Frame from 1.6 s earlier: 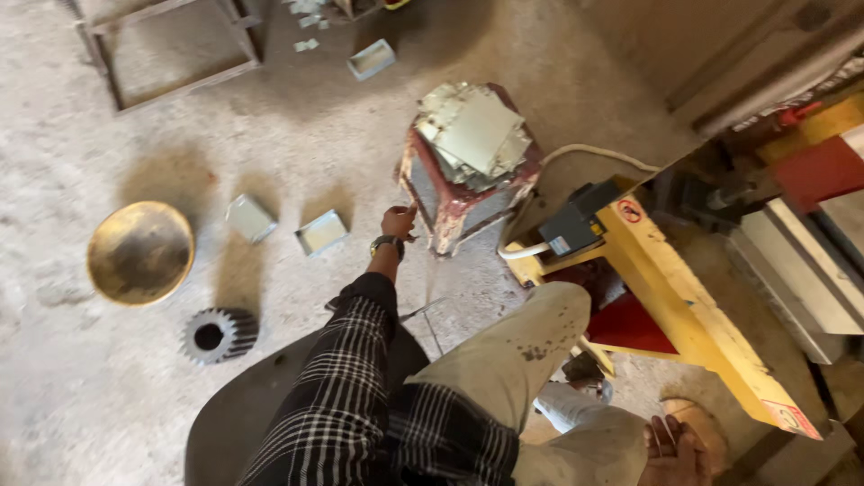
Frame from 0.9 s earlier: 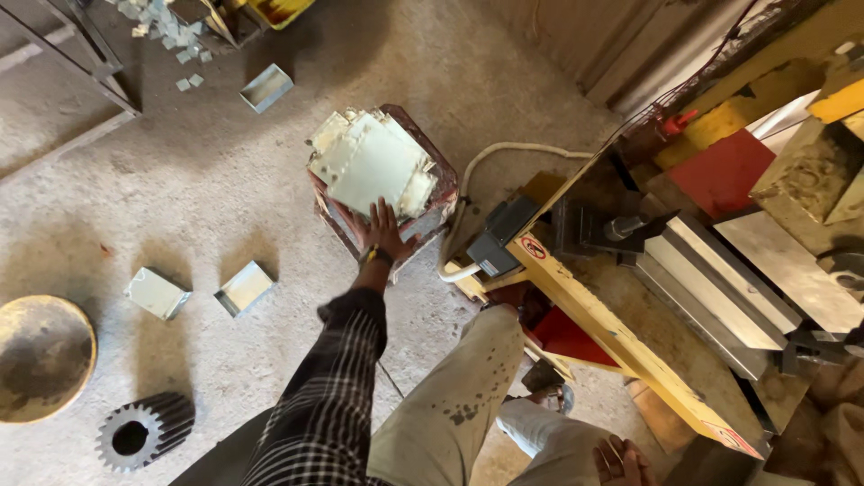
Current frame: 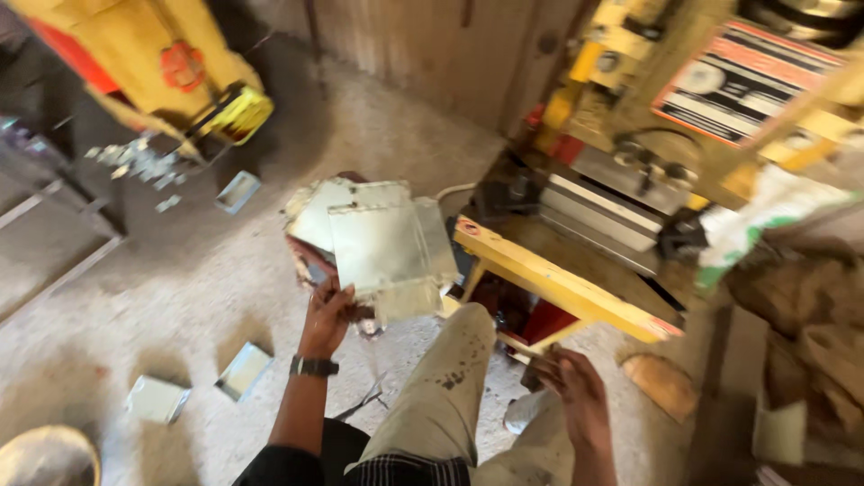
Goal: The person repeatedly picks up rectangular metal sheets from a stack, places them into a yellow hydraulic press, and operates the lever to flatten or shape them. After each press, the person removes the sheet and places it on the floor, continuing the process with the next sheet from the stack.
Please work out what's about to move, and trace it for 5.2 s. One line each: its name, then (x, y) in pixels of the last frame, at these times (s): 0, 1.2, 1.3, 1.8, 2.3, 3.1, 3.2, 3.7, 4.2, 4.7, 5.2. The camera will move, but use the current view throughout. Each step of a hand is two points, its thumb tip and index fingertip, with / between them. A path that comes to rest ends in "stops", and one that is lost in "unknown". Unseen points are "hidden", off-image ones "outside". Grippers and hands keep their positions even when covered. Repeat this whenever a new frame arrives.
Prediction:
galvanized metal sheet: (391, 250) (568, 240) (570, 242) (572, 245) (585, 233) (542, 335) (543, 294) (571, 245) (576, 243) (597, 217) (576, 234)
left hand: (351, 289)/(351, 290) (500, 246)/(502, 246) (500, 244)/(504, 246) (474, 228)/(512, 242) (572, 271)/(577, 270) (509, 245)/(521, 253) (494, 220)/(516, 232) (505, 251)/(510, 256) (497, 226)/(520, 240) (493, 219)/(530, 236) (493, 229)/(522, 243)
right hand: (569, 363)/(557, 351) (610, 294)/(599, 293) (622, 296)/(599, 291) (666, 313)/(604, 287) (673, 315)/(614, 289) (639, 322)/(610, 307) (628, 321)/(612, 305) (619, 296)/(613, 288) (654, 299)/(622, 279) (665, 298)/(625, 279) (625, 270)/(618, 265)

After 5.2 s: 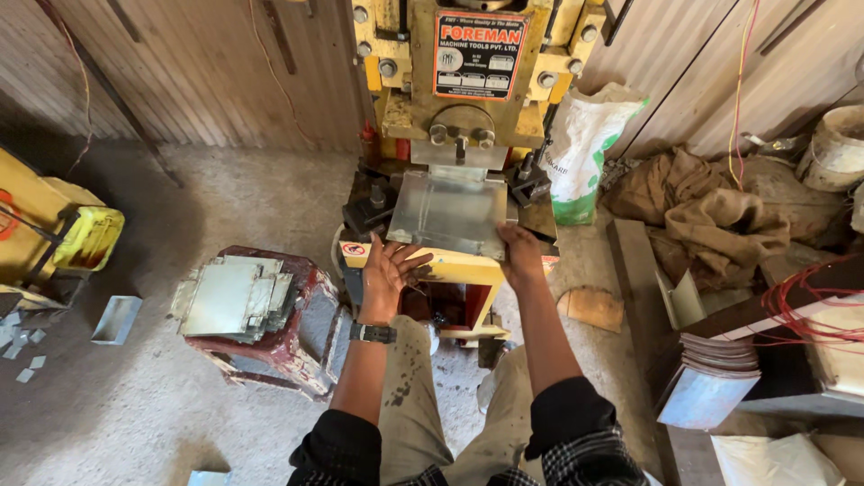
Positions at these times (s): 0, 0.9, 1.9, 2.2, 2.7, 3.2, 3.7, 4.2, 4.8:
galvanized metal sheet: (450, 212) (452, 206) (456, 195) (460, 190) (465, 240) (453, 197) (454, 195) (457, 196) (447, 188)
left hand: (371, 237)/(407, 239) (375, 282)/(398, 282) (388, 278)/(409, 276) (372, 249)/(412, 252) (426, 244)/(430, 240) (406, 221)/(398, 218) (403, 223)/(396, 221) (405, 217)/(397, 217) (411, 208)/(395, 182)
right hand: (505, 226)/(498, 224) (455, 238)/(451, 239) (460, 215)/(444, 224) (471, 211)/(473, 226) (545, 234)/(496, 231) (492, 234)/(500, 220) (493, 228)/(498, 228) (498, 224)/(502, 225) (498, 228)/(507, 202)

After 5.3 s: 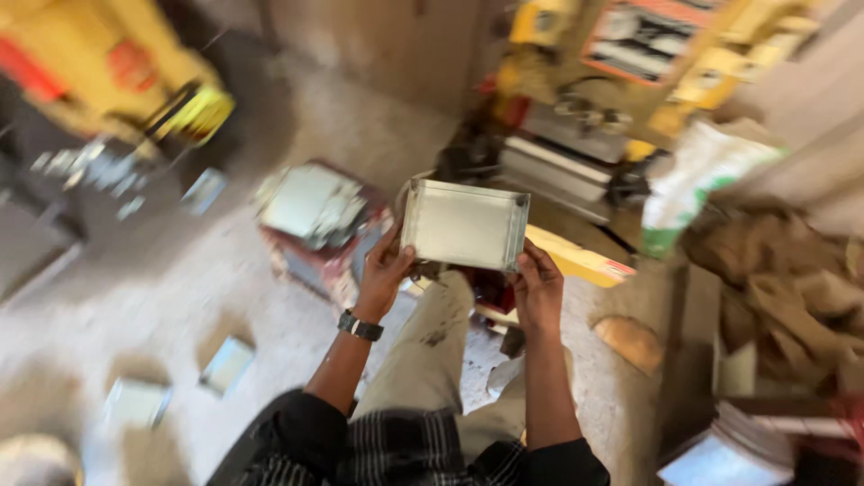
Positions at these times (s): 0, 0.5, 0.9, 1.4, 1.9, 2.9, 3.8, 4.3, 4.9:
galvanized metal sheet: (464, 225) (267, 347) (163, 359) (184, 344) stops
galvanized metal sheet: (302, 203) (302, 203) (302, 203) (302, 203) (297, 197) (345, 219) (538, 210) (537, 208) (553, 181)
left hand: (408, 243)/(401, 218) (232, 364)/(219, 372) (123, 400)/(130, 412) (261, 326)/(268, 332) (313, 229)/(313, 243) (310, 265)/(314, 256) (476, 215)/(481, 218) (474, 212)/(479, 217) (461, 199)/(489, 213)
right hand: (524, 258)/(523, 245) (518, 289)/(512, 281) (564, 300)/(551, 295) (571, 306)/(561, 302) (576, 322)/(564, 319) (523, 304)/(513, 297) (572, 254)/(565, 251) (577, 256)/(571, 254) (617, 265)/(576, 249)

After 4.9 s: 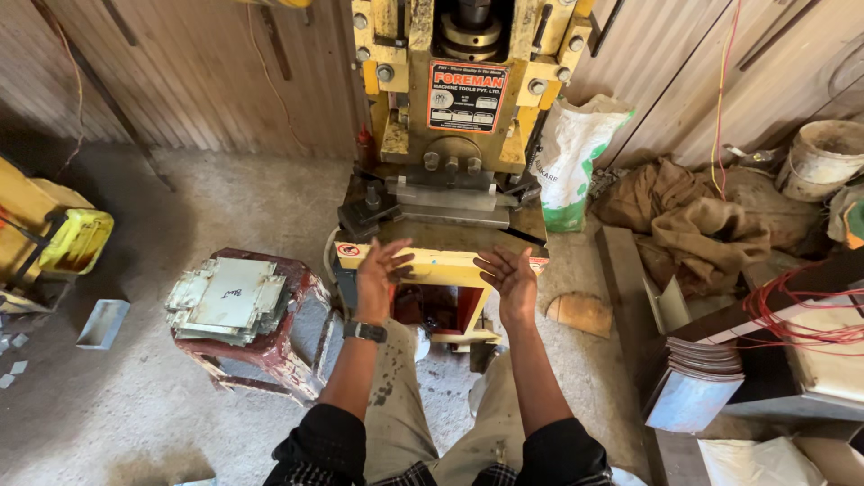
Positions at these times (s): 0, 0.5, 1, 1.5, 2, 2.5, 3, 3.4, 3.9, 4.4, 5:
galvanized metal sheet: (448, 197) (457, 219) (481, 314) (448, 225) (448, 223) (452, 220) (455, 215) (457, 231) (451, 207) (449, 213) (448, 205)
left hand: (370, 243)/(402, 245) (450, 255)/(453, 251) (432, 255)/(442, 258) (390, 246)/(401, 244) (380, 239)/(395, 240) (377, 231)/(403, 231) (385, 240)/(409, 242) (385, 263)/(407, 263) (369, 279)/(387, 276) (381, 290)/(401, 282) (387, 284)/(406, 276)
right hand: (532, 251)/(495, 248) (540, 261)/(501, 260) (547, 282)/(521, 274) (494, 247)/(490, 239) (516, 242)/(496, 239) (538, 240)/(498, 233) (515, 232)/(509, 229) (476, 264)/(469, 263) (459, 234)/(452, 233) (461, 236)/(437, 240) (458, 226)/(445, 234)

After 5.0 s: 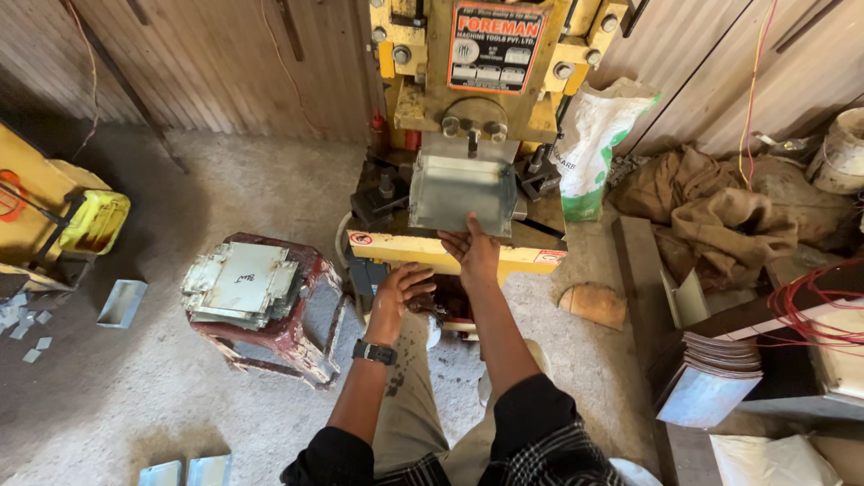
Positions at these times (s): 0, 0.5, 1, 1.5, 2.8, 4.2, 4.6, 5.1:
galvanized metal sheet: (463, 194) (440, 235) (452, 211) (465, 191) (461, 187) (414, 278) (399, 313) (249, 418)
left hand: (400, 273)/(419, 265) (355, 222)/(401, 216) (432, 226)/(429, 222) (413, 214)/(410, 212) (432, 209)/(412, 172) (369, 372)/(335, 329) (395, 408)/(355, 372) (214, 452)/(211, 472)
right hand: (473, 215)/(459, 224) (483, 245)/(482, 256) (531, 226)/(494, 227) (507, 228)/(511, 223) (505, 227)/(524, 189) (484, 289)/(497, 258) (407, 287)/(389, 263) (470, 288)/(458, 283)

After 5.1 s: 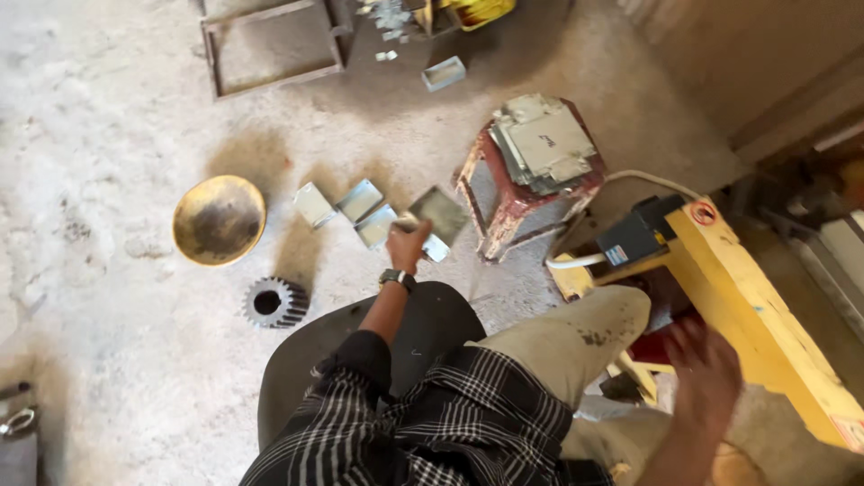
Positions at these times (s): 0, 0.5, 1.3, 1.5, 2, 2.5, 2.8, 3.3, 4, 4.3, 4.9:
galvanized metal sheet: (436, 221) (333, 227) (339, 242) (339, 242) (339, 242) (339, 242) (339, 242) (339, 242) hidden hidden hidden
metal sheet with black handwriting: (547, 140) (547, 140) (547, 140) (547, 140) (552, 137) (532, 141) (516, 146) (628, 198) (840, 289) (836, 282) (854, 284)
left hand: (429, 220)/(412, 227) (314, 216)/(324, 220) (450, 203)/(442, 214) (519, 182)/(503, 197) (530, 174)/(517, 188) (493, 156)/(495, 162) (451, 167)/(449, 174) (519, 197)/(515, 196) (723, 245)/(711, 248) (730, 237)/(723, 242) (735, 218)/(746, 239)
right hand: (723, 349)/(712, 332) (745, 413)/(733, 402) (734, 447)/(731, 439) (734, 458)/(734, 452) (723, 470)/(730, 469) (735, 471)/(737, 468) (670, 391)/(651, 370) (723, 364)/(703, 340) (815, 371)/(805, 364) (820, 368)/(805, 361) (849, 385)/(819, 351)

